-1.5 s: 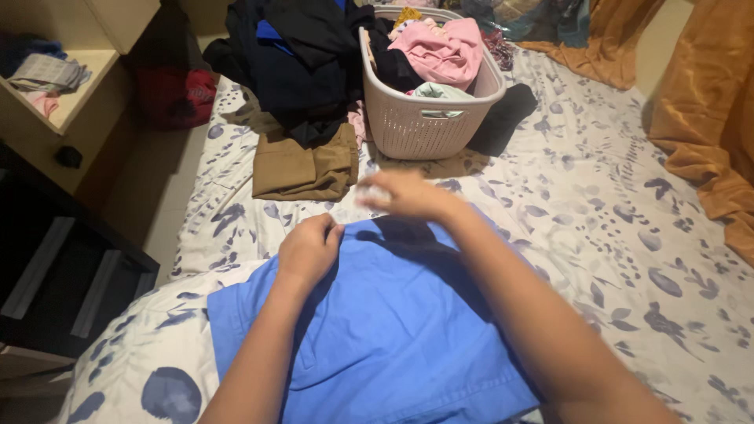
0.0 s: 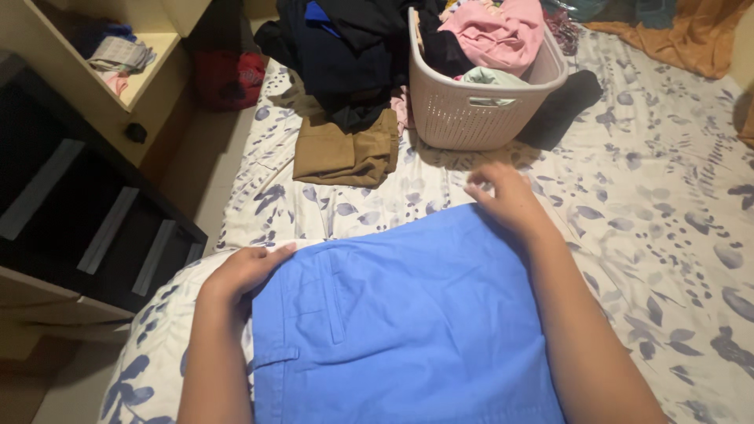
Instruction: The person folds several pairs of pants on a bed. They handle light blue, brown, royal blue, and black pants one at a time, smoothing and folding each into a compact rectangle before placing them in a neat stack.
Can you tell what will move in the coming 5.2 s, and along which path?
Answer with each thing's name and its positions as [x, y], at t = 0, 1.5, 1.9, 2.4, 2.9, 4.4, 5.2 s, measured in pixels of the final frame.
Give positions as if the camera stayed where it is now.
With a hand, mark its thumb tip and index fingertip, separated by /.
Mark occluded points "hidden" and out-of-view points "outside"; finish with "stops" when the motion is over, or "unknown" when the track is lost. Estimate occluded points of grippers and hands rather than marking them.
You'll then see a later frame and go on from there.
light blue shorts: [401, 324] [421, 315] [424, 315] [424, 316] [421, 244] [420, 345] [425, 348]
left hand: [292, 249]/[284, 270] [305, 263]/[318, 238] [328, 285]/[313, 242] [325, 339]/[325, 240] [286, 262]/[258, 225] outside [461, 243]/[456, 226]
right hand: [465, 194]/[470, 187] [366, 234]/[359, 216] [355, 251]/[349, 215] [372, 264]/[352, 250] [435, 132]/[426, 100] outside outside

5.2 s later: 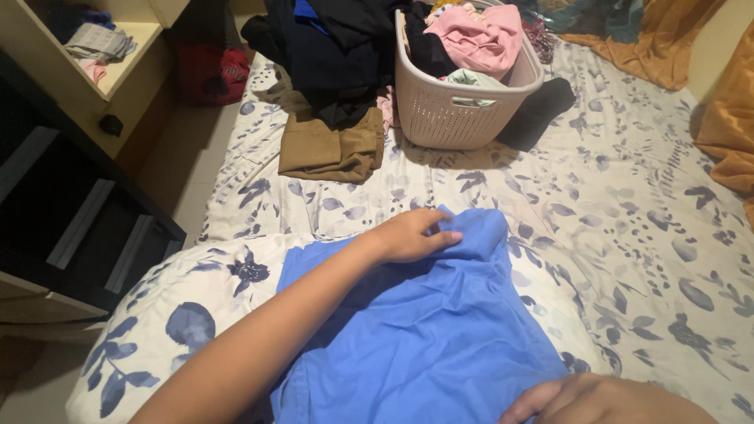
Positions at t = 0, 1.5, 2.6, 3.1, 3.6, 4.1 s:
light blue shorts: [418, 336] [433, 327] [428, 330] [427, 329] [427, 325] [401, 291]
left hand: [452, 240]/[447, 225] [490, 212]/[489, 204] [462, 229]/[467, 210] [446, 212]/[446, 210] [483, 285]/[497, 274] [453, 277]/[465, 269]

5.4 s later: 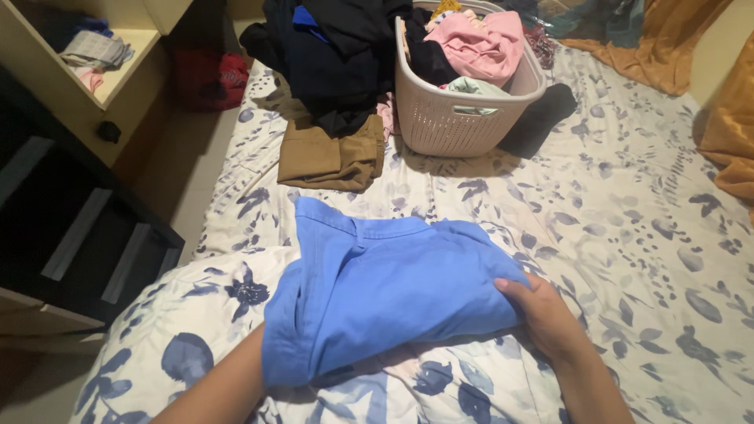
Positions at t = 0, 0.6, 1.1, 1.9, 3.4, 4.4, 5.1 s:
light blue shorts: [389, 289] [386, 281] [402, 278] [425, 353] [421, 329] [426, 331] [430, 341]
left hand: [350, 275]/[373, 280] [294, 267]/[323, 269] [321, 293]/[313, 265] [299, 420]/[315, 375] [326, 270]/[341, 281] [343, 249]/[349, 221] [423, 295]/[411, 253]
right hand: [498, 283]/[481, 279] [485, 281]/[479, 263] [501, 275]/[489, 256] [547, 369]/[534, 361] [505, 249]/[498, 257] [480, 245]/[481, 233] [444, 293]/[434, 254]

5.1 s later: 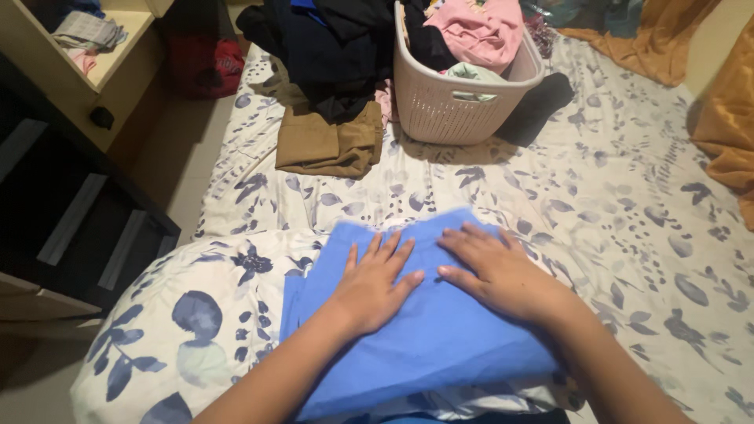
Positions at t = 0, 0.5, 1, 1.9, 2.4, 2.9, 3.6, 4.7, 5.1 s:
light blue shorts: [430, 320] [423, 313] [437, 306] [439, 311] [441, 319] [415, 319] [420, 305] [409, 307] [415, 249]
left hand: [423, 277]/[412, 235] [401, 239]/[395, 215] [469, 186]/[464, 189] [462, 203]/[447, 210] [460, 208]/[448, 212] [344, 231]/[338, 239] [322, 232]/[327, 224] [472, 388]/[463, 292] [429, 233]/[444, 222]
right hand: [444, 274]/[435, 236] [496, 246]/[500, 241] [510, 251]/[498, 234] [567, 302]/[533, 314] [533, 299]/[539, 313] [401, 332]/[393, 288] outside/[300, 397] [468, 273]/[454, 245] [574, 208]/[547, 189]

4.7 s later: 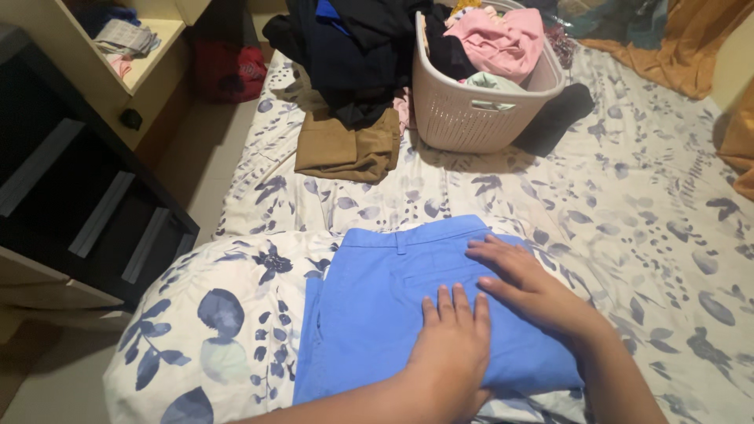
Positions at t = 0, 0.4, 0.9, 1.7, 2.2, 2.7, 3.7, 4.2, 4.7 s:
light blue shorts: [424, 312] [434, 255] [481, 226] [466, 301] [452, 322] [461, 322] [468, 319] [462, 322] [458, 317]
left hand: [485, 396]/[479, 300] [449, 240]/[464, 230] [401, 268]/[447, 261] [351, 289]/[336, 263] [338, 347]/[333, 287] [371, 247]/[371, 223] [346, 245]/[336, 223] [338, 251]/[332, 242] [338, 257]/[337, 241]
right hand: [485, 282]/[471, 253] [595, 221]/[568, 201] [559, 161]/[532, 141] [486, 406]/[455, 343] [535, 421]/[480, 374] [565, 282]/[563, 261] [559, 232]/[554, 231] [562, 264]/[570, 266] [563, 248]/[571, 233]

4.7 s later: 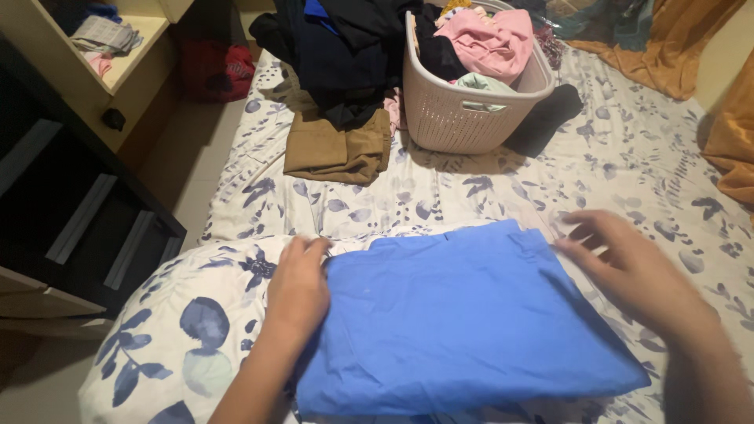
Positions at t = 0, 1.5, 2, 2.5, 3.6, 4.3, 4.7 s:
light blue shorts: [454, 320] [454, 316] [402, 305] [460, 229] [652, 141] [618, 266] [632, 286]
left hand: [331, 261]/[329, 245] [509, 358]/[490, 310] [436, 294]/[447, 292] [434, 221]/[441, 220] [568, 95]/[578, 102] [565, 245]/[560, 225] [576, 267]/[556, 224]
right hand: [559, 249]/[567, 232] [567, 285]/[551, 296] [501, 297]/[500, 244] [518, 271]/[537, 218] [695, 206]/[679, 190] [662, 312]/[652, 310] [686, 341]/[746, 345]

